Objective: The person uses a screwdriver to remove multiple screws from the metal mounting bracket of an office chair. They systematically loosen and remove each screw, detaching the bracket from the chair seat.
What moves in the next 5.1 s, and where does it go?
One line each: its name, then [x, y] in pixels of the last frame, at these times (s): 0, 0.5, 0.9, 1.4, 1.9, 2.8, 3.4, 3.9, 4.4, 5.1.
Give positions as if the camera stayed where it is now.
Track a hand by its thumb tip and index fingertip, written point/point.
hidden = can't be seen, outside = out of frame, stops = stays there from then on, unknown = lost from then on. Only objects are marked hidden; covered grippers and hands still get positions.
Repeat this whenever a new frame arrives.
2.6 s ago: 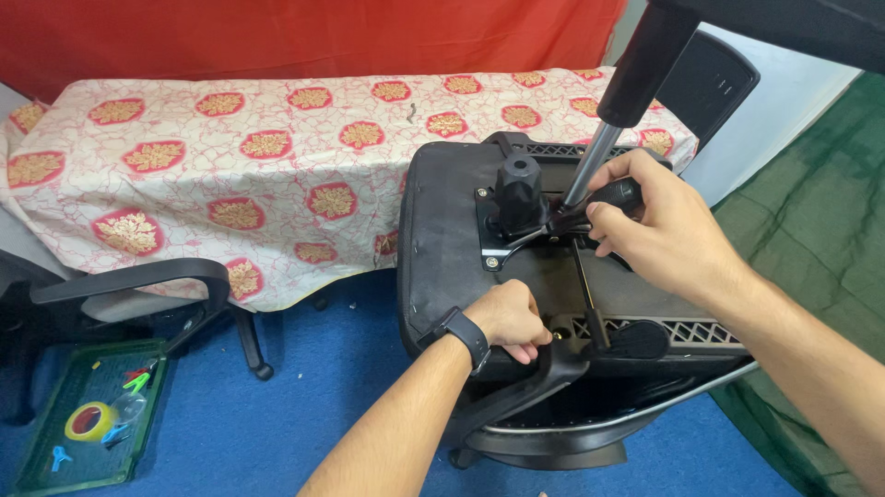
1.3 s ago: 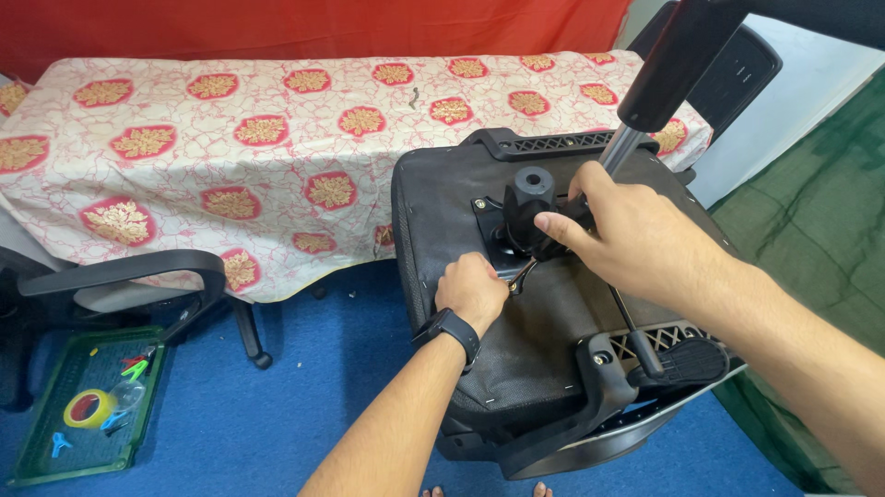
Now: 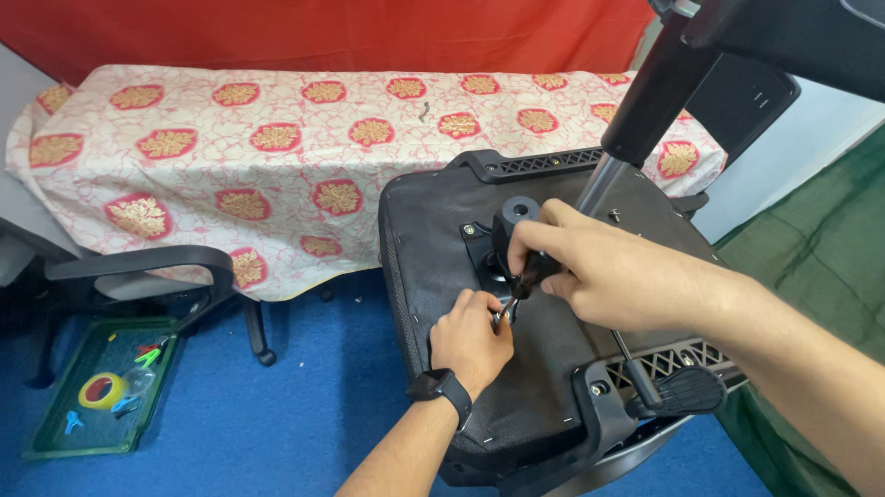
black-handled screwdriver: [527, 283] [553, 285] [549, 283] [541, 283] stops
silver bracket screw: [496, 322] [522, 326] [522, 324] [506, 323] [504, 323] [509, 324] [516, 325] [517, 325] [508, 323] [486, 324]
right hand: [537, 297]/[517, 269] [536, 282]/[544, 245] [547, 267]/[560, 237] [537, 251]/[567, 237] [537, 278]/[528, 236] [546, 264]/[565, 236] [554, 268]/[565, 226] [565, 256]/[585, 241] [549, 284]/[551, 254] [559, 258]/[583, 239]

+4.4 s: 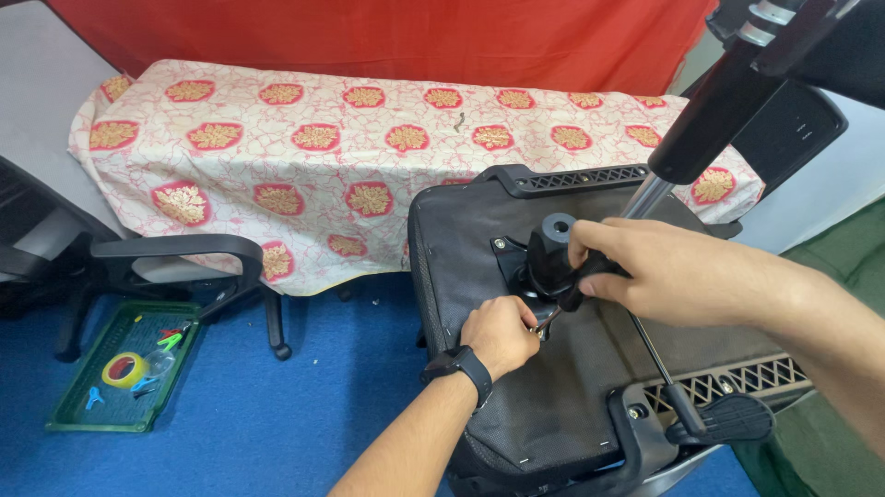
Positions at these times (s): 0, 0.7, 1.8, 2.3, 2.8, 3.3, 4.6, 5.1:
black-handled screwdriver: [571, 297] [570, 296] [571, 299] [576, 298] [581, 305] [583, 305] [586, 307] [591, 309]
left hand: [532, 339]/[531, 328] [530, 341]/[527, 336] [536, 337]/[529, 327] [539, 339]/[532, 333] [547, 340]/[540, 333] stops
right hand: [580, 296]/[584, 268] [591, 272]/[616, 256] [574, 301]/[586, 244] [588, 289]/[611, 253] [596, 306]/[595, 280] [600, 307]/[597, 245] [611, 307]/[598, 282] [603, 318]/[584, 242]

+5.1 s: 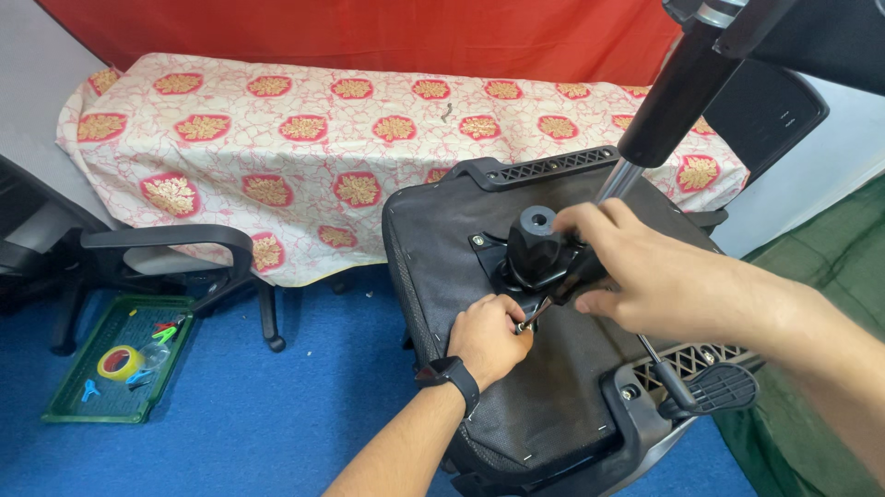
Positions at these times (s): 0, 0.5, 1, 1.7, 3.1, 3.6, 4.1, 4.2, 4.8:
right hand: [571, 301]/[554, 227] [580, 271]/[610, 239] [586, 274]/[607, 257] [571, 297]/[546, 249] [556, 286]/[575, 263] [571, 289]/[579, 271] [569, 298]/[563, 265] [572, 309]/[547, 281] [550, 288]/[564, 266]

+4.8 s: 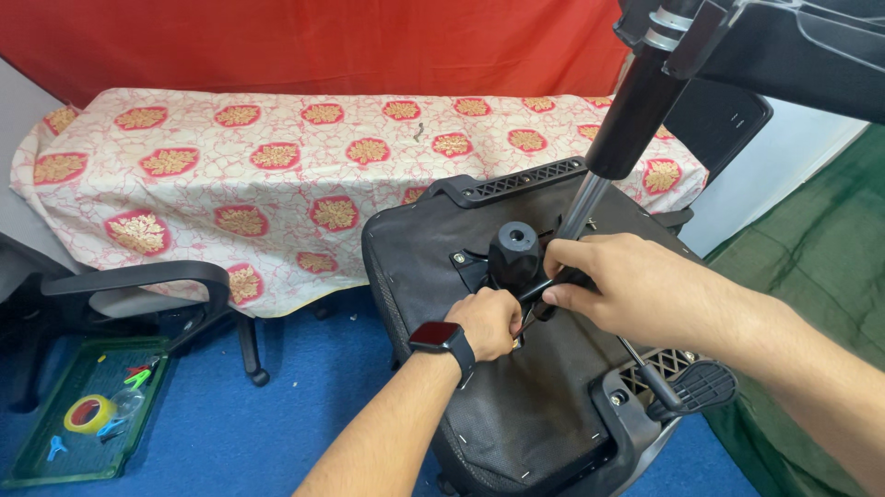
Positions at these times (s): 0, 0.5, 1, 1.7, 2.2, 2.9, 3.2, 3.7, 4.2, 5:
black-handled screwdriver: [548, 306] [547, 301] [548, 304] [544, 303] [542, 310] [550, 306] [547, 306] [548, 306] [545, 304] [682, 267]
left hand: [509, 341]/[510, 335] [503, 340]/[509, 335] [514, 343]/[508, 336] [510, 346]/[509, 336] [510, 348]/[508, 341] [512, 345]/[513, 339] [513, 343]/[515, 338] [511, 341]/[514, 332] [515, 346]/[510, 336] [570, 338]/[578, 334]
right hand: [540, 300]/[551, 277] [538, 294]/[545, 266] [547, 304]/[547, 249] [564, 311]/[518, 276] [557, 325]/[532, 302] [574, 293]/[597, 275] [557, 300]/[563, 246] [558, 298]/[578, 280] [563, 311]/[551, 273] [727, 263]/[721, 238]

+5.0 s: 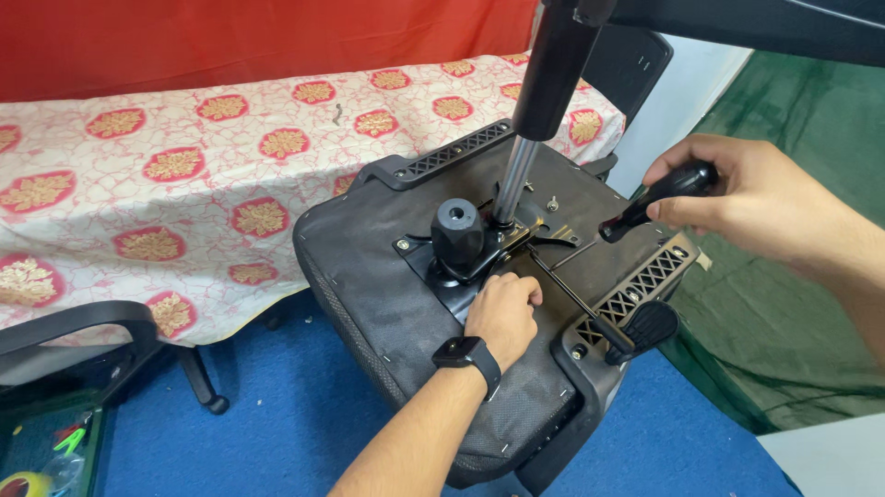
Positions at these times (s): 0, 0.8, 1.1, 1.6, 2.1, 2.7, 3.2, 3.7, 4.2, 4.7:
black-handled screwdriver: [622, 224] [553, 220] [534, 234] [491, 237] [437, 252] [437, 277] [432, 280] [435, 277] [437, 278] [428, 278]
black office chair with metal bracket: [496, 250] [498, 251] [495, 256] [489, 264] [490, 275] [502, 284] stops
silver bracket screw: [402, 244] [402, 244] [402, 244] [402, 244] [402, 244] [402, 244] [402, 244] [402, 244] [417, 316] [415, 312]
left hand: [529, 307]/[536, 302] [434, 278]/[403, 231] [443, 295]/[413, 228] [430, 303]/[411, 234] [410, 295]/[422, 266] [430, 325]/[438, 301] stops
right hand: [661, 214]/[653, 190] [583, 205]/[583, 176] [555, 218]/[555, 192] [513, 230]/[517, 201] [453, 244]/[468, 217] [440, 267]/[456, 238] [438, 270]/[451, 240] [439, 271]/[453, 238] [439, 271]/[452, 234] [413, 272]/[452, 238]

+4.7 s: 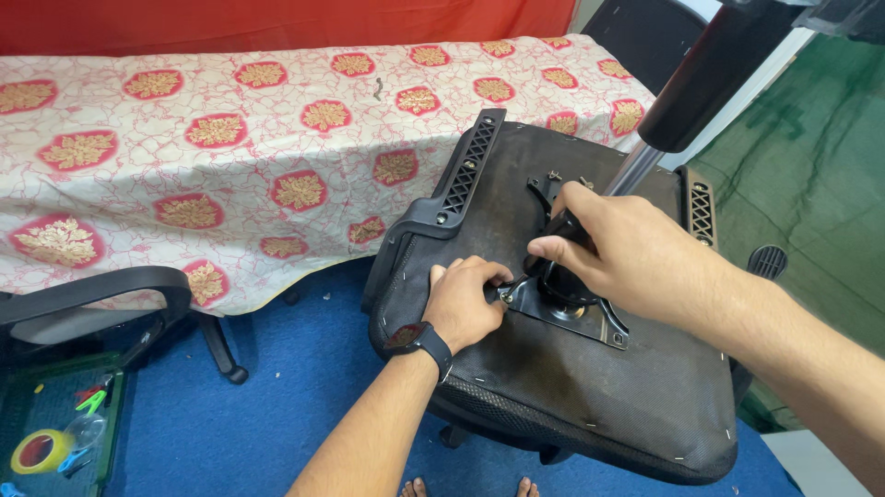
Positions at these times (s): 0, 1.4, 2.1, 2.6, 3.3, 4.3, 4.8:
black-handled screwdriver: [541, 258] [551, 254] [562, 251] [559, 258] [559, 256] stops
silver bracket screw: [503, 293] [503, 292] [516, 292] [521, 292] [524, 293] [520, 292] [516, 291]
left hand: [502, 306]/[510, 285] [510, 305]/[507, 290] [506, 297]/[502, 288] [505, 299]/[504, 290] [508, 298]/[507, 290] stops
right hand: [530, 252]/[565, 219] [560, 247]/[557, 217] [558, 251]/[571, 191] [573, 262]/[561, 234] [583, 264]/[560, 253] [570, 239]/[579, 187] [571, 227]/[594, 213]

